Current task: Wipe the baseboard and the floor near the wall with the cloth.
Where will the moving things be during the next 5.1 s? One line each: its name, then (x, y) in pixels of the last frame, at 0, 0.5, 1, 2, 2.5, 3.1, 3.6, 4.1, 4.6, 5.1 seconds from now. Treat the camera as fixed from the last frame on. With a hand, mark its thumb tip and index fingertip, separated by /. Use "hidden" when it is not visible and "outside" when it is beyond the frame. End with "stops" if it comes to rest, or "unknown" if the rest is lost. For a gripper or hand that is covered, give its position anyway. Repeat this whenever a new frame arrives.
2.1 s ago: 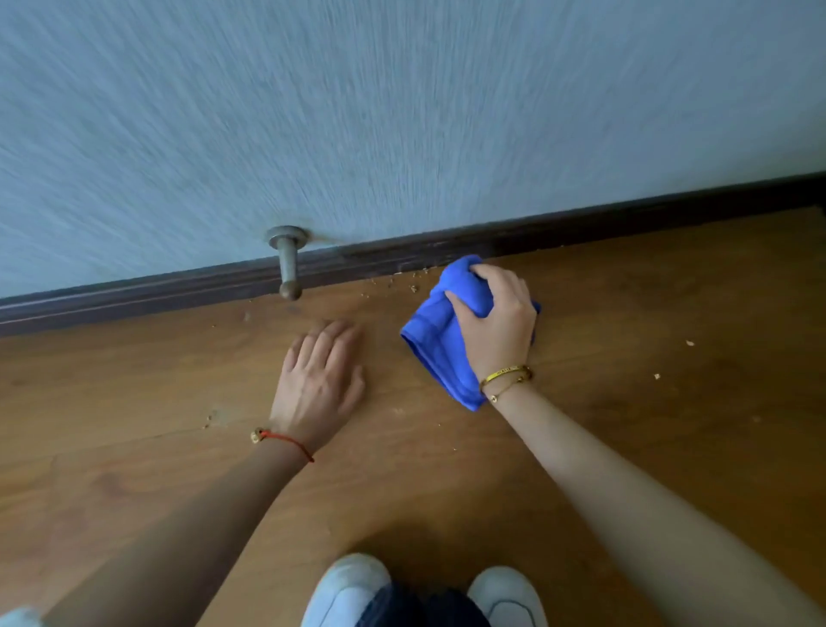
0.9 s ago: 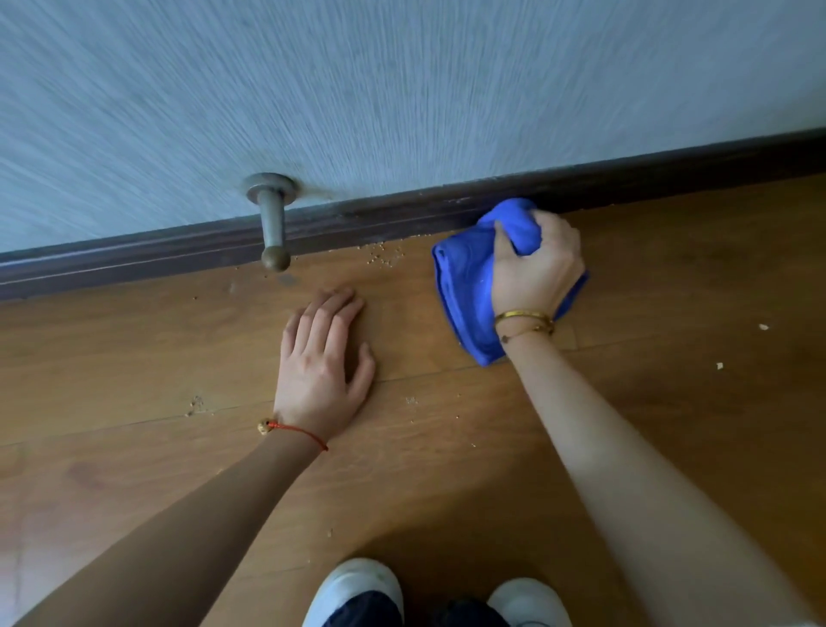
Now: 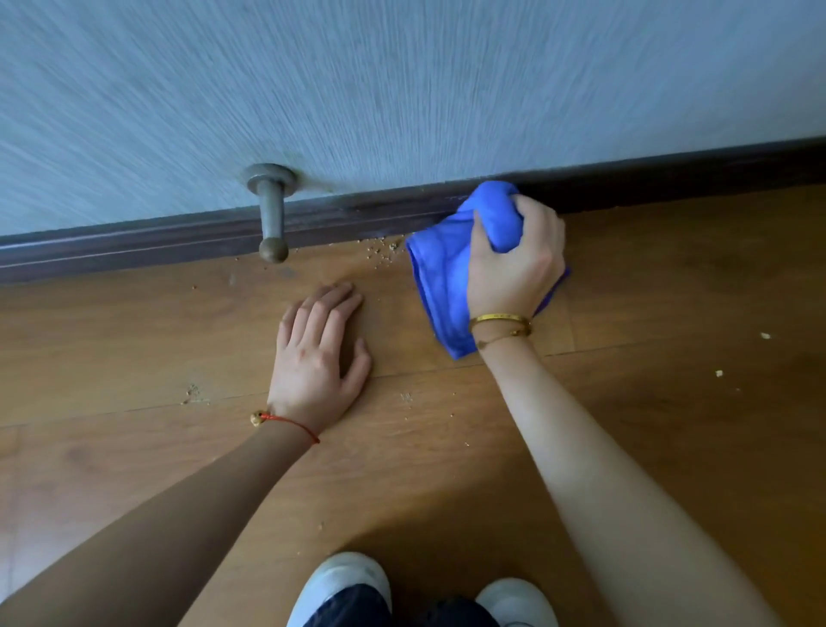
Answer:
blue cleaning cloth: (457, 262) (419, 266) (365, 298) (423, 279) (432, 273) (470, 267) (464, 265) (431, 274) (462, 280) (516, 272)
left hand: (357, 337)/(353, 296) (356, 337)/(350, 298) (296, 344)/(282, 302) (363, 320)/(356, 278) (371, 316)/(364, 276) stops
right hand: (495, 220)/(506, 214) (448, 223)/(451, 220) (386, 248)/(391, 246) (452, 228)/(456, 233) (474, 230)/(468, 232) (512, 229)/(509, 221) (500, 222)/(507, 216) (468, 233)/(468, 220) (488, 238)/(493, 231) (539, 226)/(552, 222)

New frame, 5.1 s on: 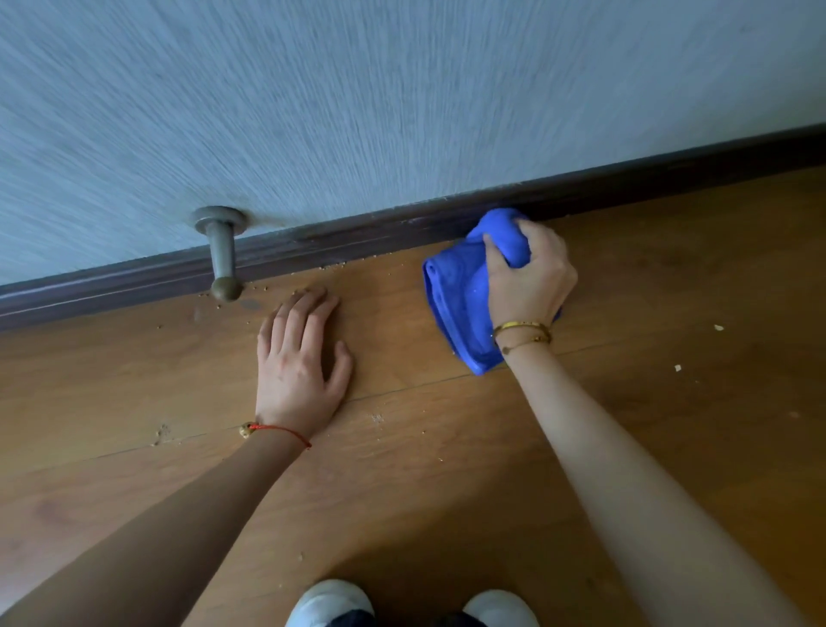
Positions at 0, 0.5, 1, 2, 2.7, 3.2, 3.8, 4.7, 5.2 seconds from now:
blue cleaning cloth: (474, 286) (443, 296) (456, 281) (561, 362) (667, 311) (694, 280) (649, 255) (648, 256) (660, 247)
left hand: (337, 340)/(327, 299) (338, 342)/(327, 301) (337, 343)/(327, 300) (383, 349)/(385, 308) (490, 302)/(483, 264) (547, 302)/(530, 264) (541, 291)/(528, 253) stops
right hand: (492, 240)/(503, 236) (469, 252)/(470, 247) (482, 242)/(493, 232) (569, 304)/(588, 281) (681, 262)/(699, 245) (712, 234)/(735, 218) (673, 215)/(683, 210) (675, 215)/(686, 210) (685, 206)/(699, 196)

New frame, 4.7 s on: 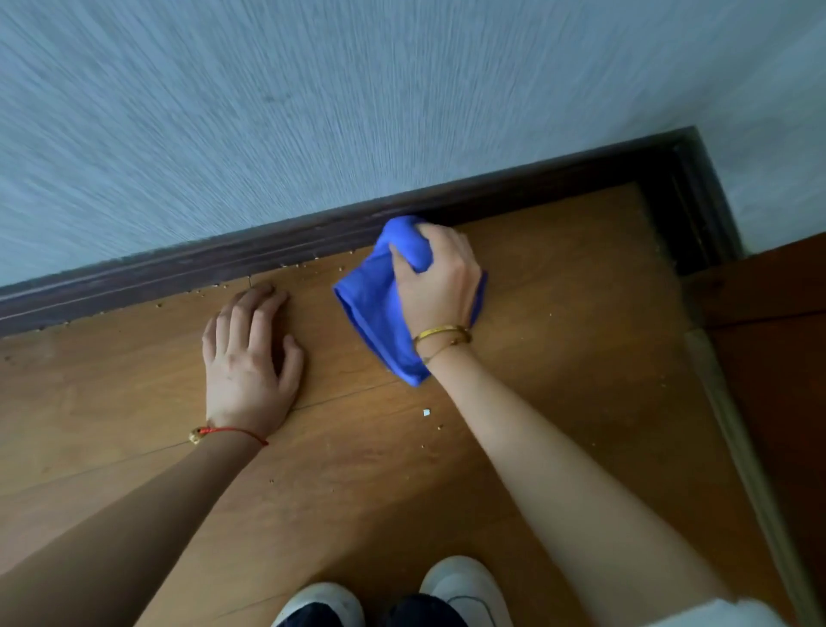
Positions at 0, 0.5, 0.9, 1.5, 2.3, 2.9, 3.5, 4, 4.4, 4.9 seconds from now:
blue cleaning cloth: (385, 296) (392, 287) (469, 243) (453, 266) (383, 288) (324, 300) (374, 284) (356, 297) (264, 334) (222, 338)
left hand: (287, 337)/(275, 297) (286, 336)/(273, 298) (288, 336)/(274, 296) (287, 335)/(274, 297) (283, 334)/(275, 295) (201, 376)/(186, 333) (199, 374)/(185, 332) (199, 374)/(185, 332) (199, 376)/(185, 333) (201, 372)/(179, 338)
right hand: (410, 252)/(413, 248) (414, 243)/(421, 234) (493, 203)/(513, 186) (471, 220)/(491, 209) (407, 237)/(416, 231) (351, 245)/(355, 239) (389, 235)/(397, 223) (372, 246)/(383, 238) (272, 281)/(277, 274) (226, 272)/(235, 274)

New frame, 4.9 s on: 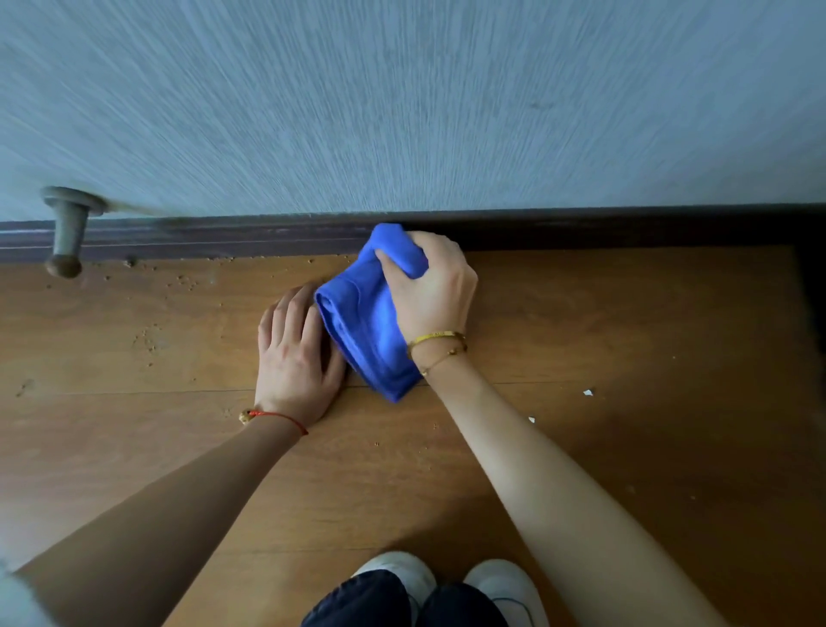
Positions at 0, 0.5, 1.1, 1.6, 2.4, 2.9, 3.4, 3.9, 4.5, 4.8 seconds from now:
blue cleaning cloth: (373, 308) (415, 287) (488, 290) (533, 285) (429, 302) (474, 298) (531, 289) (602, 285) (655, 281) (630, 291)
left hand: (336, 333)/(322, 297) (334, 335)/(328, 294) (333, 335)/(328, 295) (333, 335)/(328, 295) (333, 333)/(328, 294) (333, 334)/(328, 294) (335, 334)/(329, 294) (448, 315)/(443, 278) (511, 313)/(509, 271) (508, 314)/(511, 273)
right hand: (391, 250)/(400, 254) (437, 239)/(452, 227) (515, 243)/(543, 235) (572, 247)/(594, 243) (460, 257)/(467, 252) (505, 255)/(517, 250) (561, 245)/(583, 243) (643, 248)/(665, 240) (706, 244)/(730, 243) (677, 255)/(696, 251)

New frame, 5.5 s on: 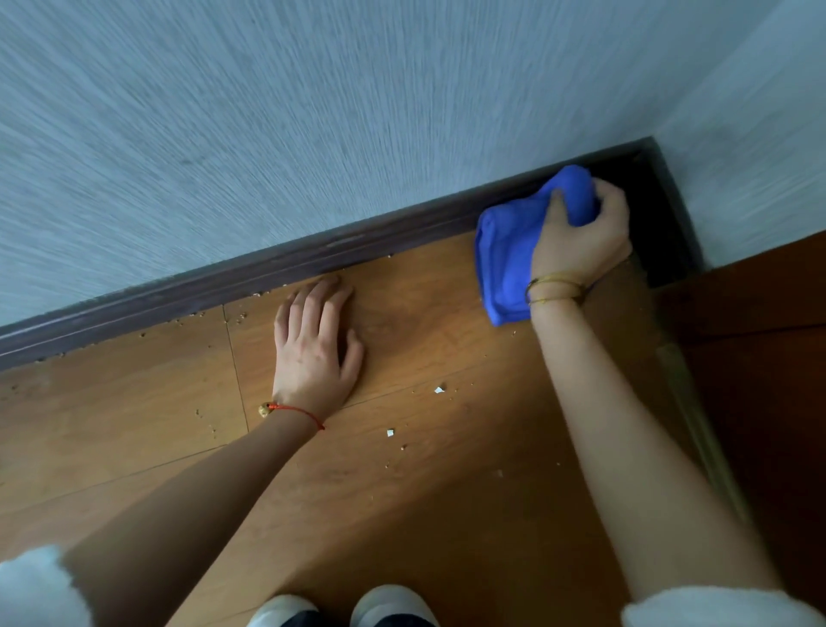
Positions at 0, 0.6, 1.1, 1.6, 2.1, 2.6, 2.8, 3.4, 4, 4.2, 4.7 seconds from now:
blue cleaning cloth: (521, 242) (479, 270) (438, 284) (385, 300) (354, 311) (331, 320) (391, 297) (412, 288) (396, 290) (327, 324) (338, 320)
left hand: (349, 329)/(342, 289) (349, 329)/(338, 290) (349, 329)/(341, 290) (317, 344)/(311, 305) (254, 368)/(246, 326) stops
right hand: (561, 196)/(581, 189) (504, 226)/(522, 213) (463, 239)/(477, 227) (409, 255)/(417, 245) (373, 260)/(383, 248) (348, 270)/(356, 262) (410, 248)/(421, 238) (434, 238)/(448, 229) (420, 242)/(434, 233) (342, 272)/(350, 264) (354, 268)/(365, 259)

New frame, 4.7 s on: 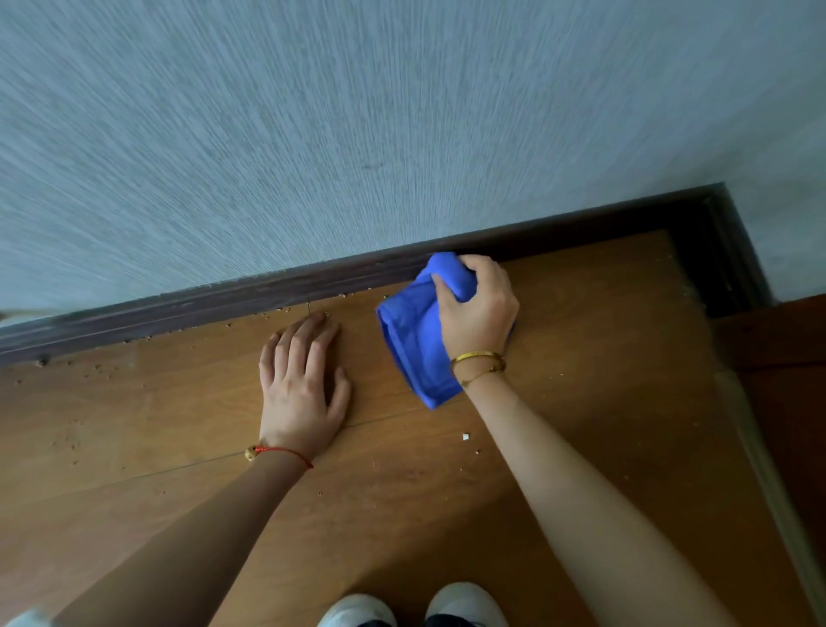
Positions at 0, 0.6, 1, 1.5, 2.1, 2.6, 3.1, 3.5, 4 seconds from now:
blue cleaning cloth: (425, 326) (535, 290) (485, 314) (392, 331) (277, 359) (258, 370) (215, 379) (275, 361) (286, 358)
left hand: (337, 368)/(329, 327) (337, 367)/(328, 327) (339, 367)/(328, 326) (331, 369)/(323, 328) (227, 416)/(218, 374) (188, 432)/(175, 390) stops
right hand: (444, 279)/(458, 271) (569, 249)/(586, 244) (508, 263)/(522, 257) (415, 284)/(422, 275) (288, 308)/(290, 300) (276, 319)/(271, 316) (226, 321)/(230, 322) (282, 310)/(289, 303) (294, 307)/(301, 298)

